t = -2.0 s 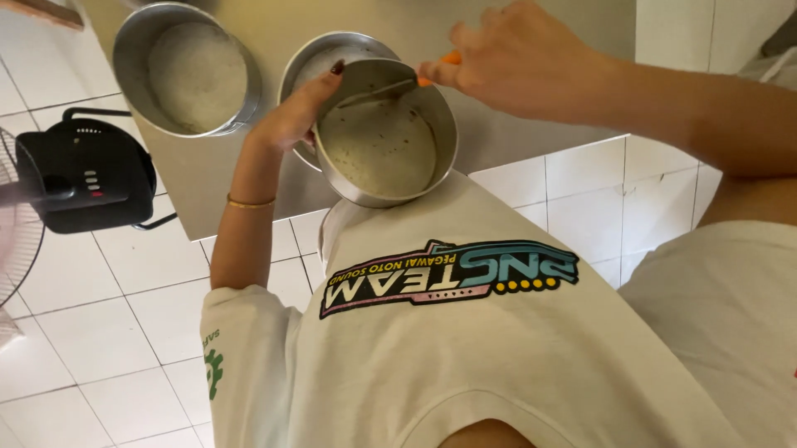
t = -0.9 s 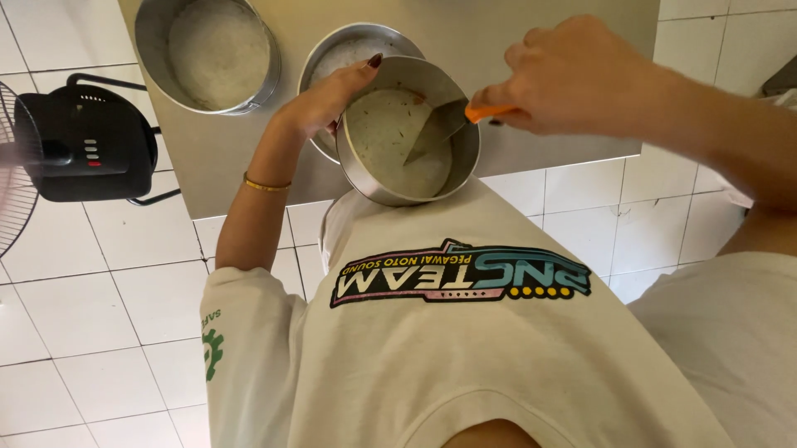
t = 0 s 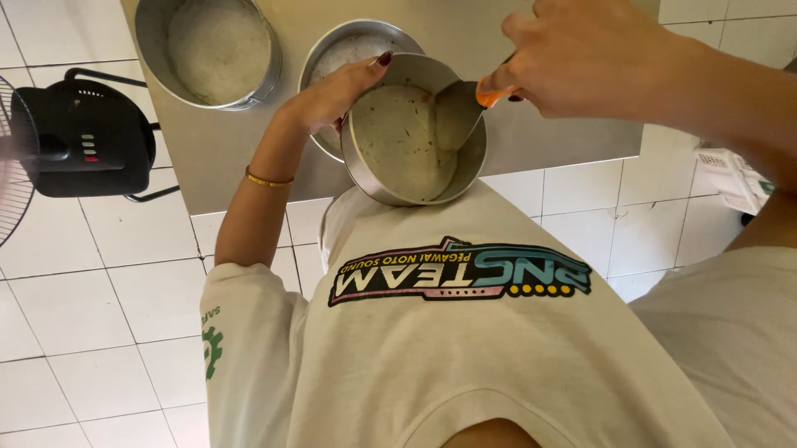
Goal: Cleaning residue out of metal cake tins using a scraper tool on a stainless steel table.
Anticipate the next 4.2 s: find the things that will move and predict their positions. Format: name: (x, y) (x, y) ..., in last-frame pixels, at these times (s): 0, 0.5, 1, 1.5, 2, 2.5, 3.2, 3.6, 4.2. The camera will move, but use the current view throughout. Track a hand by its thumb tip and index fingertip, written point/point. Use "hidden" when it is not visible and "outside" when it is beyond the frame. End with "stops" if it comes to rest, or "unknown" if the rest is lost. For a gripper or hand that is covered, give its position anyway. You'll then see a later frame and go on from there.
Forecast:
round metal cake tin: (413, 129) (412, 127) (413, 128) (413, 129) (418, 132) (418, 131) (419, 112) (397, 62) (378, 48)
orange-handled metal scraper: (474, 100) (472, 93) (468, 87) (468, 88) (479, 93) (481, 93) (447, 64) (459, 25) (454, 30)
left hand: (383, 64)/(395, 71) (381, 61)/(388, 81) (379, 62)/(387, 80) (382, 63)/(395, 68) (387, 67)/(397, 80) (390, 65)/(399, 75) (379, 61)/(392, 47) (353, 29)/outside (332, 52)/outside
right hand: (520, 93)/(479, 89) (535, 77)/(481, 81) (534, 75)/(477, 82) (534, 73)/(478, 82) (542, 81)/(486, 88) (550, 81)/(493, 85) (489, 92)/(477, 56) (489, 58)/(470, 8) (481, 60)/(466, 27)

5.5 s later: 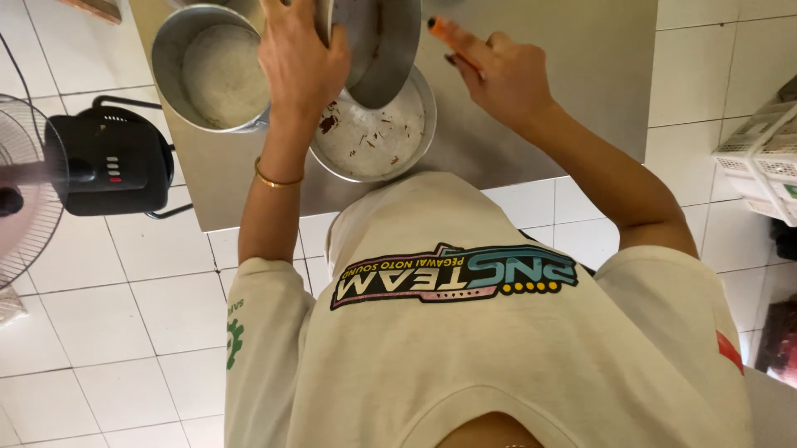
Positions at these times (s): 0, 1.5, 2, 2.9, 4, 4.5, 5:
round metal cake tin: (371, 47) outside outside outside outside outside outside
orange-handled metal scraper: (433, 25) (432, 32) outside (428, 37) (399, 18) (393, 42) (416, 19)
left hand: (331, 26)/outside (330, 35)/outside (319, 39)/outside (289, 43)/outside (281, 52)/outside (281, 50)/outside (268, 38)/outside
right hand: (454, 55)/(444, 18) (459, 63)/(456, 16) (467, 52)/(473, 2) (457, 74)/(453, 31) (435, 63)/(428, 7) (432, 78)/(424, 26) (447, 70)/(439, 17)

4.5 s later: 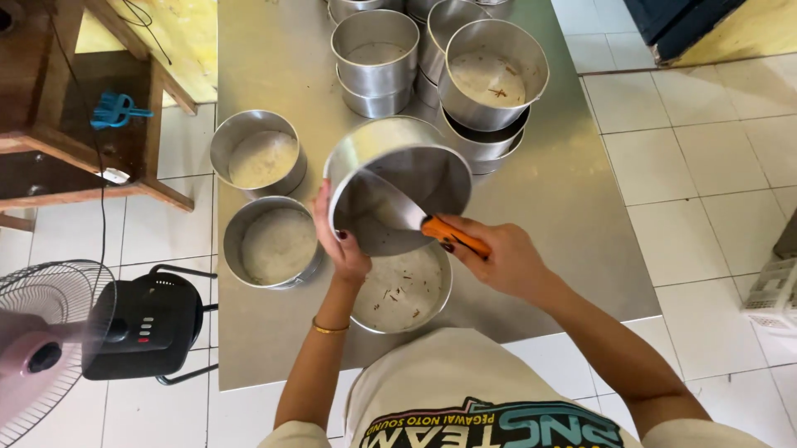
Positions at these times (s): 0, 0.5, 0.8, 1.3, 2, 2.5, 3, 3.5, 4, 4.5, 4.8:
round metal cake tin: (398, 185) (383, 187) (401, 196) (402, 201) (393, 207) (379, 201) (401, 261) (402, 271) stops
orange-handled metal scraper: (425, 224) (441, 211) (445, 194) (420, 216) (409, 212) (422, 210) (453, 228) (451, 246) (449, 245) (457, 250) (457, 253)
left hand: (346, 233)/(325, 183) (337, 225)/(318, 186) (361, 222)/(340, 183) (363, 227)/(341, 189) (358, 228)/(335, 196) (334, 220)/(318, 192) (355, 227)/(363, 226) (358, 235)/(365, 228) (359, 237)/(361, 226) (358, 242)/(360, 229) (359, 242)/(357, 223)
right hand: (454, 248)/(447, 214) (465, 242)/(458, 210) (466, 230)/(453, 197) (441, 260)/(419, 224) (423, 249)/(410, 211) (447, 241)/(440, 202) (480, 243)/(461, 220) (481, 264)/(454, 242) (481, 267)/(454, 240) (493, 277)/(463, 241) (488, 280)/(461, 242)

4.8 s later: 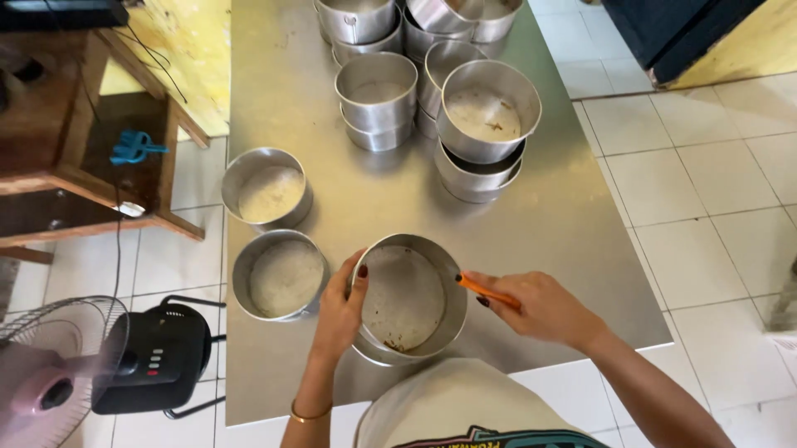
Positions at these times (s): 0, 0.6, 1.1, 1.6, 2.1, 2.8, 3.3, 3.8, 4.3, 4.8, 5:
round metal cake tin: (408, 296) (405, 287) (406, 289) (407, 281) (410, 273) (408, 266) (406, 270) (399, 287) (400, 291) (400, 326) (397, 340)
orange-handled metal scraper: (458, 279) (443, 286) (438, 291) (435, 277) (435, 275) (421, 268) (414, 274) (419, 272) (421, 264) (424, 266) (420, 277)
left hand: (363, 270)/(362, 252) (361, 271)/(355, 243) (358, 284)/(350, 253) (358, 280)/(345, 249) (361, 277)/(349, 250) (357, 261)/(353, 234) (355, 259)/(358, 234) (347, 261)/(356, 242) (349, 261)/(359, 242) (367, 269)/(380, 281) (375, 276)/(387, 288)
right hand: (491, 305)/(462, 268) (472, 309)/(447, 279) (467, 315)/(442, 285) (464, 309)/(439, 275) (463, 305)/(437, 272) (442, 299)/(424, 270) (440, 303)/(417, 274) (459, 285)/(423, 273) (453, 276)/(429, 266) (455, 270)/(430, 259) (453, 280)/(426, 272)

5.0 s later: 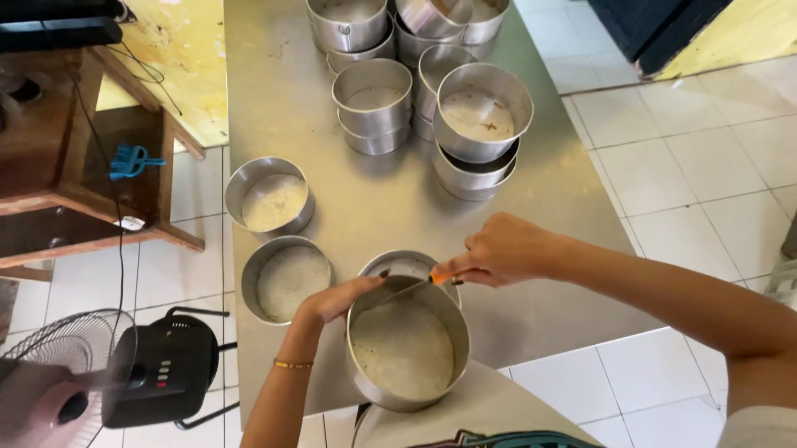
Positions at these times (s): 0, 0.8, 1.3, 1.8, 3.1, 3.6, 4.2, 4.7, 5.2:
round metal cake tin: (407, 342) (413, 343) (409, 338) (410, 342) (401, 323) (397, 277) (404, 299) (416, 298) (375, 253)
orange-handled metal scraper: (427, 280) (432, 296) (426, 287) (422, 286) (419, 278) (485, 214) (453, 267) (464, 250) (458, 264)
left hand: (382, 280)/(395, 291) (390, 278)/(400, 285) (390, 277)/(405, 285) (394, 277)/(406, 289) (371, 273)/(382, 268) (354, 295)/(378, 260) (414, 330)/(424, 331) (394, 316)/(406, 307) (335, 266)/(319, 243)
right hand: (460, 282)/(433, 275) (461, 298)/(442, 282) (459, 298)/(436, 283) (457, 293)/(435, 280) (459, 276)/(429, 269) (518, 238)/(511, 207) (492, 272)/(473, 256) (507, 259)/(488, 244) (504, 283)/(497, 258)

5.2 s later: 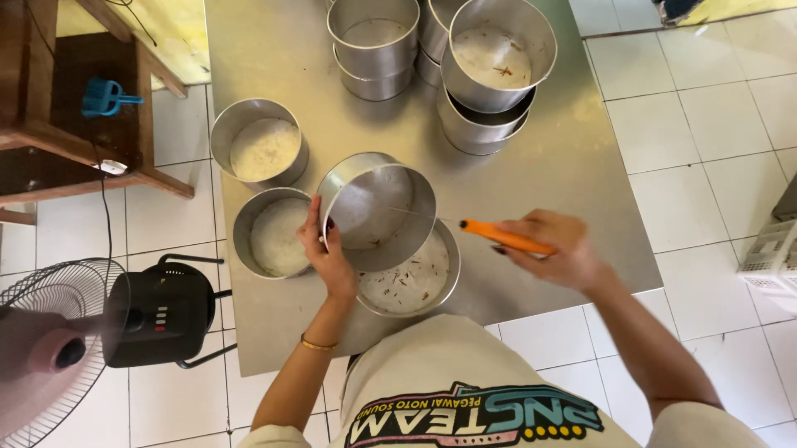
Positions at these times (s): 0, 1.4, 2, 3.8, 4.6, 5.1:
round metal cake tin: (376, 212) (401, 221) (426, 279) (359, 154) stops
orange-handled metal scraper: (463, 225) (423, 234) (466, 250) (494, 201) (415, 294) (400, 284)
left hand: (332, 224)/(314, 199) (349, 228)/(339, 195) (406, 286)/(433, 298) unknown
right hand: (510, 247)/(506, 220) (460, 251)/(458, 226) (505, 277)/(498, 260) (485, 197)/(491, 189) (573, 355)/(564, 332) (567, 412)/(578, 410)

